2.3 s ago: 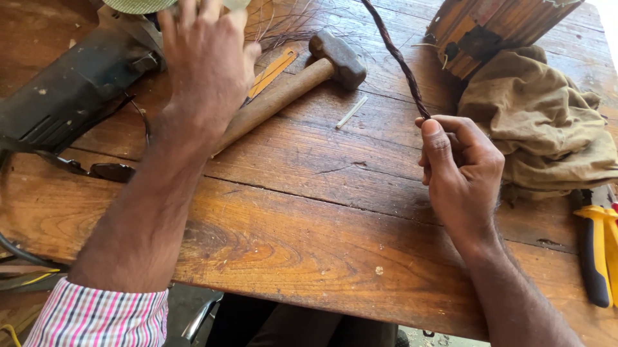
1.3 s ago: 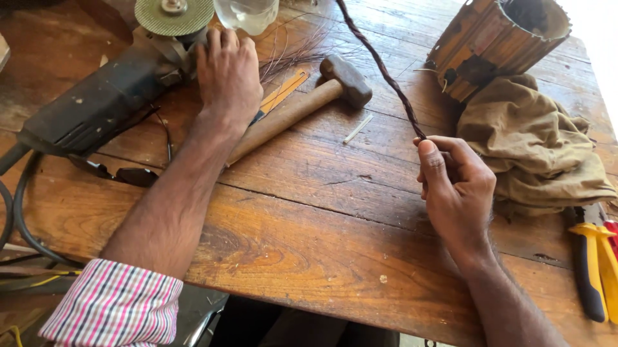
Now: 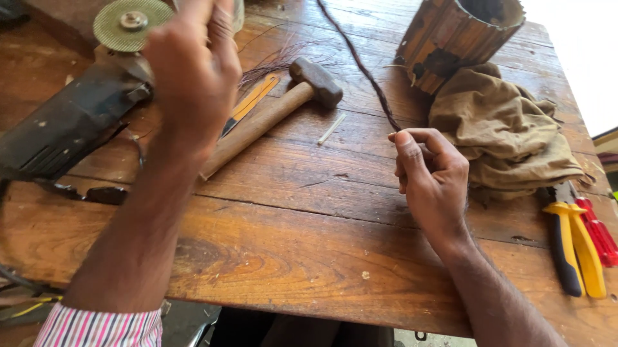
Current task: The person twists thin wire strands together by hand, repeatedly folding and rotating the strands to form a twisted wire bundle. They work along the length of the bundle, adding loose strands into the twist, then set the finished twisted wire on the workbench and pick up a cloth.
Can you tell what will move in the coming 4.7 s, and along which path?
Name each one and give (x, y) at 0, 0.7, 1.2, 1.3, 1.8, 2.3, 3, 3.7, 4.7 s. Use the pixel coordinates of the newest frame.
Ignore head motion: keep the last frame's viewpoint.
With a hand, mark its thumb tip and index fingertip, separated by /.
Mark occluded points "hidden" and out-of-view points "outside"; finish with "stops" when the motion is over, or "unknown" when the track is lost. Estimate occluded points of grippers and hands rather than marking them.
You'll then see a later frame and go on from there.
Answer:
twisted copper wire bundle: (370, 79) (397, 71) (382, 80) (377, 80) (420, 90) (413, 92) (359, 102) (362, 107) (354, 109)
small bunch of thin copper strands: (216, 43) (334, 159) (360, 173) (365, 173) (374, 176) (388, 179) (376, 190) (374, 203) (383, 211)
left hand: (222, 0)/(233, 4) (331, 90)/(345, 119) (376, 152)/(378, 181) (380, 157)/(381, 188) (389, 178)/(389, 199) (400, 191)/(406, 205) (341, 112)/(354, 105) (315, 91)/(324, 84) (344, 122)/(344, 107)
right hand: (402, 137)/(394, 141) (416, 128)/(404, 127) (391, 143)/(372, 141) (387, 146)/(370, 146) (408, 134)/(394, 146) (407, 134)/(396, 152) (374, 161)/(371, 181) (373, 161)/(369, 179) (368, 160)/(358, 174)

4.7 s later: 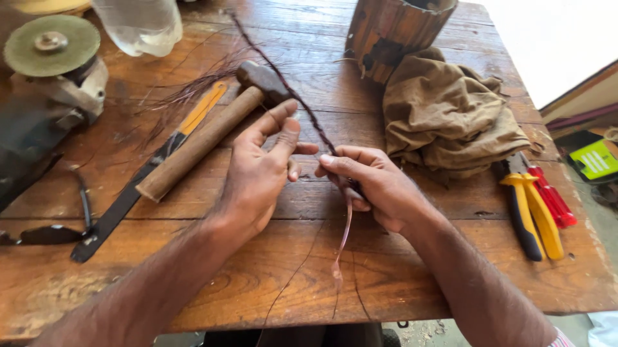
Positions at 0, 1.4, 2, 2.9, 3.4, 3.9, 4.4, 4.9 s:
twisted copper wire bundle: (305, 108) (310, 102) (308, 94) (319, 97) (319, 98) (311, 98) (304, 105) (311, 97)
small bunch of thin copper strands: (349, 207) (351, 209) (350, 190) (375, 212) (381, 215) (377, 211) (368, 207) (366, 206)
left hand: (296, 123)/(297, 107) (303, 130)/(300, 126) (313, 136)/(316, 135) (317, 143)/(328, 145) (289, 120)/(320, 132) (283, 117)/(321, 147) (263, 101)/(300, 125) (307, 135)/(323, 141)
right hand: (327, 158)/(320, 173) (330, 152)/(320, 168) (334, 150)/(324, 168) (336, 151)/(326, 167) (336, 148)/(324, 166) (333, 153)/(326, 170) (326, 157)/(316, 173) (333, 152)/(322, 166)

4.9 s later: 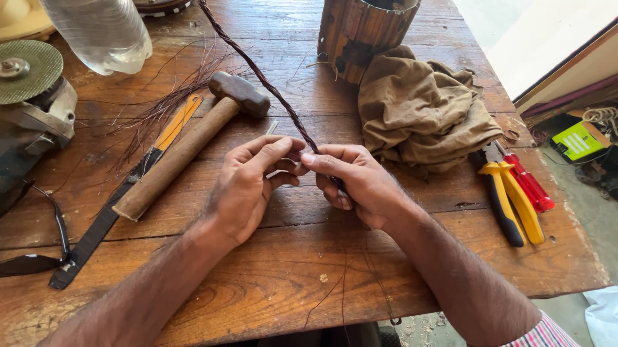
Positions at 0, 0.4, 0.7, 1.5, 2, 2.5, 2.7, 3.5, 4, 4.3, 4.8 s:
twisted copper wire bundle: (284, 103) (293, 98) (289, 99) (286, 101) (277, 107) (269, 113) (259, 121) (261, 125) (269, 122) (275, 114) (273, 109)
small bunch of thin copper strands: (348, 207) (352, 207) (352, 209) (355, 208) (340, 196) (286, 153) (273, 154) (261, 143) (274, 146) (293, 154) (291, 153)
left hand: (283, 141)/(300, 146) (273, 134)/(295, 139) (278, 141)/(296, 143) (287, 147)/(300, 150) (291, 147)/(298, 154) (214, 96)/(221, 102) (188, 87)/(191, 91) (170, 71)/(182, 73) (208, 88)/(229, 96) (273, 129)/(286, 138) (281, 129)/(287, 141)
right hand: (310, 156)/(302, 171) (314, 151)/(307, 166) (314, 154)/(306, 169) (312, 156)/(305, 171) (306, 159)/(297, 174) (299, 164)/(289, 181) (296, 171)/(284, 187) (298, 173)/(290, 188) (301, 168)/(291, 183) (306, 162)/(295, 178) (303, 158)/(293, 173)

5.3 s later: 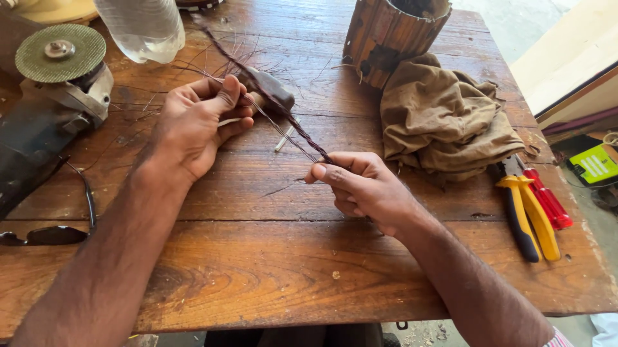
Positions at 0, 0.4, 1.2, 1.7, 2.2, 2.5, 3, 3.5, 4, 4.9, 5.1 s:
twisted copper wire bundle: (291, 119) (281, 134) (299, 124) (292, 131) (302, 136) (302, 141) (301, 144) (317, 151) (311, 158) (292, 107) (258, 113)
small bunch of thin copper strands: (293, 141) (286, 140) (301, 151) (306, 160) (318, 164) (316, 165) (305, 147) (326, 140) (314, 142) (300, 139) (288, 131)
left hand: (237, 78)/(243, 90) (248, 94)/(255, 92) (271, 102)/(282, 105) (282, 112)/(288, 115) (305, 131)/(309, 131) (306, 136)/(308, 134) (241, 83)/(259, 82) (284, 106)/(295, 99) (261, 97)/(278, 107) (184, 74)/(205, 82) (186, 56)/(205, 69)
right hand: (319, 167)/(309, 181) (322, 172)/(307, 190) (326, 163)/(304, 168) (314, 178)/(300, 167) (307, 179)/(327, 153) (315, 177)/(319, 156) (324, 165)/(326, 162) (333, 157)/(335, 154) (323, 162)/(324, 152) (323, 166)/(304, 165) (329, 157)/(322, 147)

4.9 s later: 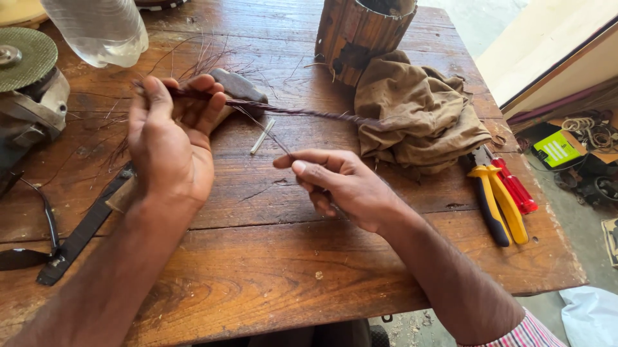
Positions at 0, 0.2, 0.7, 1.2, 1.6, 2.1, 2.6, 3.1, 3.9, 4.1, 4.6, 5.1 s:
twisted copper wire bundle: (266, 108) (229, 116) (244, 129) (266, 114) (276, 108) (248, 116) (202, 105) (208, 108) (228, 104) (232, 112) (233, 110) (232, 116)
small bunch of thin copper strands: (275, 141) (262, 133) (263, 145) (313, 133) (305, 134) (296, 135) (288, 137) hidden hidden hidden hidden hidden
left hand: (147, 79)/(171, 86) (147, 59)/(169, 72) (148, 76)/(168, 85) (145, 67)/(167, 77) (201, 85)/(232, 89) (230, 105)/(247, 107) (191, 91)/(194, 93) (217, 92)/(230, 102) (237, 95)/(250, 102) (229, 96)/(247, 102) (237, 98)/(253, 105) (229, 99)/(246, 107)
right hand: (300, 166)/(282, 166) (305, 158)/(299, 147) (300, 171)/(283, 177) (337, 126)/(303, 141) (339, 127)/(311, 135) (322, 131)/(290, 148) (304, 151)/(297, 161) (291, 163)/(299, 130) (317, 144)/(305, 148) (301, 161)/(318, 126) (315, 146)/(300, 156) (306, 153)/(307, 141)

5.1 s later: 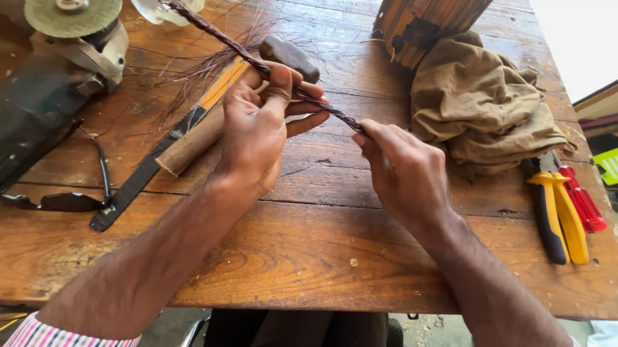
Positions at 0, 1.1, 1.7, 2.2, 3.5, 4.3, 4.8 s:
twisted copper wire bundle: (285, 87) (277, 88) (289, 72) (289, 70) (307, 74) (314, 73) (310, 76)
left hand: (285, 68)/(300, 79) (165, 20)/(185, 14) outside/(194, 5) outside/(195, 23) (194, 18)/(210, 39) (195, 18)/(214, 30) (189, 9)/(208, 20)
right hand: (356, 135)/(357, 122) (357, 136)/(369, 121) (380, 120)/(364, 136) (372, 124)/(385, 110) (384, 121)/(394, 106) (387, 111)/(399, 109) (390, 119)/(381, 132)

